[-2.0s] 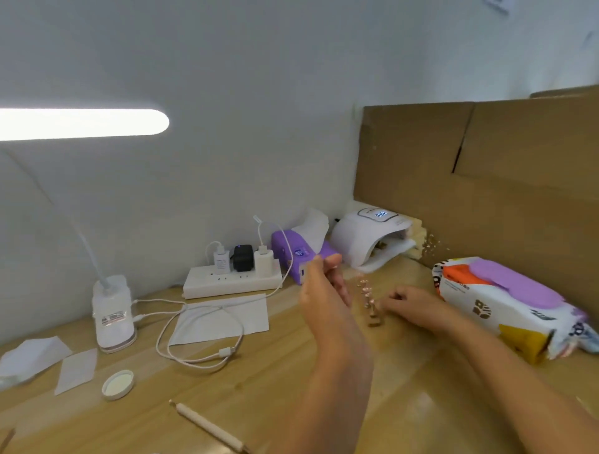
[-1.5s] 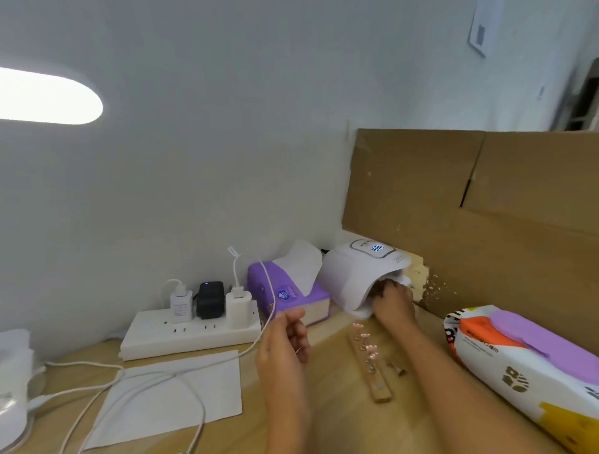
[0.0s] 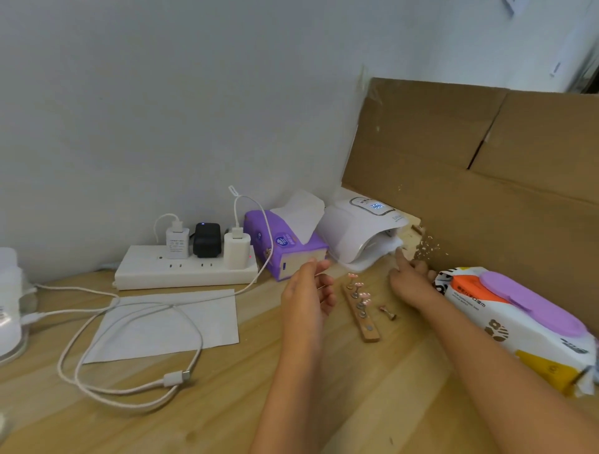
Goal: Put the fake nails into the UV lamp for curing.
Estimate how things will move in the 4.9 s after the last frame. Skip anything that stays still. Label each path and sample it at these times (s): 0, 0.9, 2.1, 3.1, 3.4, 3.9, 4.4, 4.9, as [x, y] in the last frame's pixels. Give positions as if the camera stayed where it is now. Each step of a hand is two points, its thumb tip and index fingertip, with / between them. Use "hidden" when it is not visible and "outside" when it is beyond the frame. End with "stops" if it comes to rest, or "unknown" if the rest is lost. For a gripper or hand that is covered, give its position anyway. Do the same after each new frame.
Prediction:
wooden holder strip with decorated nails: hidden hidden hidden hidden [406, 262] [400, 258] [415, 246] [415, 246]
patterned pink fake nail on metal stand: [387, 312] [387, 306] [371, 315] stops
left hand: [314, 260]/[331, 263] [313, 271]/[333, 277] [313, 272]/[334, 277] [317, 273]/[336, 275] [317, 273]/[335, 275] [314, 272]/[332, 272] [317, 275]/[332, 274] [314, 274]/[327, 272]
right hand: [393, 268]/[395, 245] [386, 310]/[387, 308] [365, 327]/[374, 325] [390, 275]/[379, 264] [395, 277]/[387, 264] [394, 271]/[389, 276] [397, 321]/[384, 306] [356, 334]/[387, 336]

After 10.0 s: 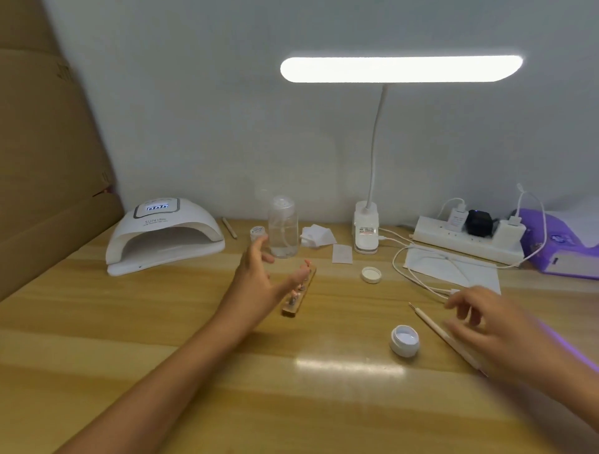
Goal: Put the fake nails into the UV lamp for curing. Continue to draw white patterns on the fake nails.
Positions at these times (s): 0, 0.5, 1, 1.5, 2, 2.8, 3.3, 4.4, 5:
wooden holder strip with plain pink nails: [299, 292] [334, 346] [417, 434] outside [434, 422] stops
cream dotting tool: [447, 339] [494, 314] [514, 298] [512, 297] [504, 288] [471, 291] [444, 300] [466, 284] [493, 316]
pink fake nail on metal stand: [323, 283] [345, 313] [410, 375] [397, 399] [381, 369] [430, 375] [399, 325] [403, 333] [403, 329]
left hand: [309, 267]/[270, 229] [342, 378]/[322, 292] [377, 387]/[393, 333] [383, 416]/[412, 384] [351, 451]/[339, 417] [435, 392]/[434, 373] [406, 338]/[401, 335] [410, 348]/[404, 346] [410, 342]/[404, 340]
right hand: [443, 327]/[445, 316] [490, 292]/[467, 283] [483, 293]/[485, 285] [486, 291]/[486, 286] [485, 285]/[479, 279] [449, 292]/[439, 294] [423, 304]/[420, 310] [452, 285]/[446, 286] [446, 301]/[462, 312]

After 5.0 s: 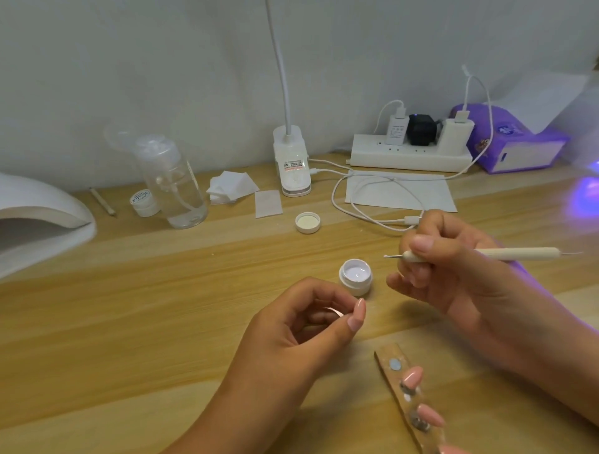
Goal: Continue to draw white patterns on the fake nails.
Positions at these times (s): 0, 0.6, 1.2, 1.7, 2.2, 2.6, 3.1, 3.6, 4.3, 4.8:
cream dotting tool: [482, 255] [473, 287] [472, 291] [470, 293] [468, 293] [467, 293] [467, 292] [467, 292] [442, 225] [425, 211]
pink fake nail on metal stand: [359, 310] [373, 327] [375, 330] [375, 331] [375, 332] [375, 332] [375, 332] [375, 332] [376, 330] [364, 318]
left hand: [372, 324]/[363, 316] [384, 338]/[372, 333] [383, 343]/[372, 335] [383, 343]/[374, 337] [382, 343]/[373, 337] [383, 343]/[375, 339] [383, 343]/[375, 339] [384, 342]/[373, 338] [388, 340]/[376, 335] [380, 334]/[367, 326]
right hand: [414, 247]/[436, 256] [393, 294]/[432, 294] [401, 298]/[427, 299] [399, 298]/[425, 301] [400, 299]/[426, 302] [396, 300]/[424, 301] [398, 298]/[424, 299] [399, 299]/[424, 301] [392, 249]/[383, 242] [398, 224]/[382, 232]

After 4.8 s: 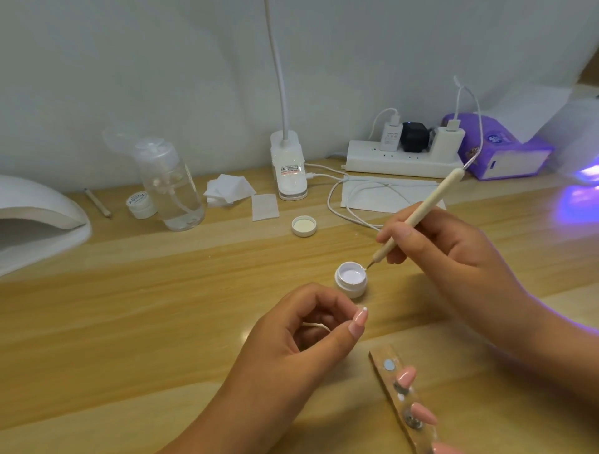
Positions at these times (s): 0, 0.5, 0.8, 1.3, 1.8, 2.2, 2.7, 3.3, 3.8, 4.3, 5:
cream dotting tool: [418, 215] [398, 214] [382, 231] [413, 199] [433, 251] [456, 276] [456, 287] [453, 288] stops
right hand: [393, 227]/[377, 234] [372, 226]/[365, 230] [356, 245]/[354, 249] [373, 215]/[375, 216] [391, 271]/[402, 268] [398, 281]/[416, 286] [393, 284]/[417, 294] [387, 288]/[415, 298] stops

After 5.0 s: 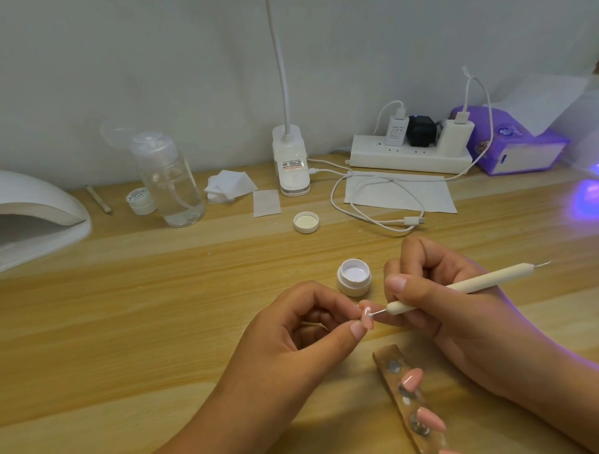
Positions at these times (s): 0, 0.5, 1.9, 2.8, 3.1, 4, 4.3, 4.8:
cream dotting tool: [461, 288] [463, 288] [405, 246] [442, 238] [455, 247] [456, 274] stops
pink fake nail on metal stand: [367, 317] [367, 318] [363, 310] [357, 303] [365, 309] stops
left hand: [377, 338]/[365, 325] [376, 337]/[366, 326] [373, 331]/[366, 320] [366, 326]/[372, 313] [374, 333]/[374, 324] stops
right hand: [394, 288]/[421, 299] [396, 288]/[424, 299] [373, 263]/[358, 259] [397, 254]/[380, 250] [407, 263]/[422, 255] [411, 288]/[414, 288] stops

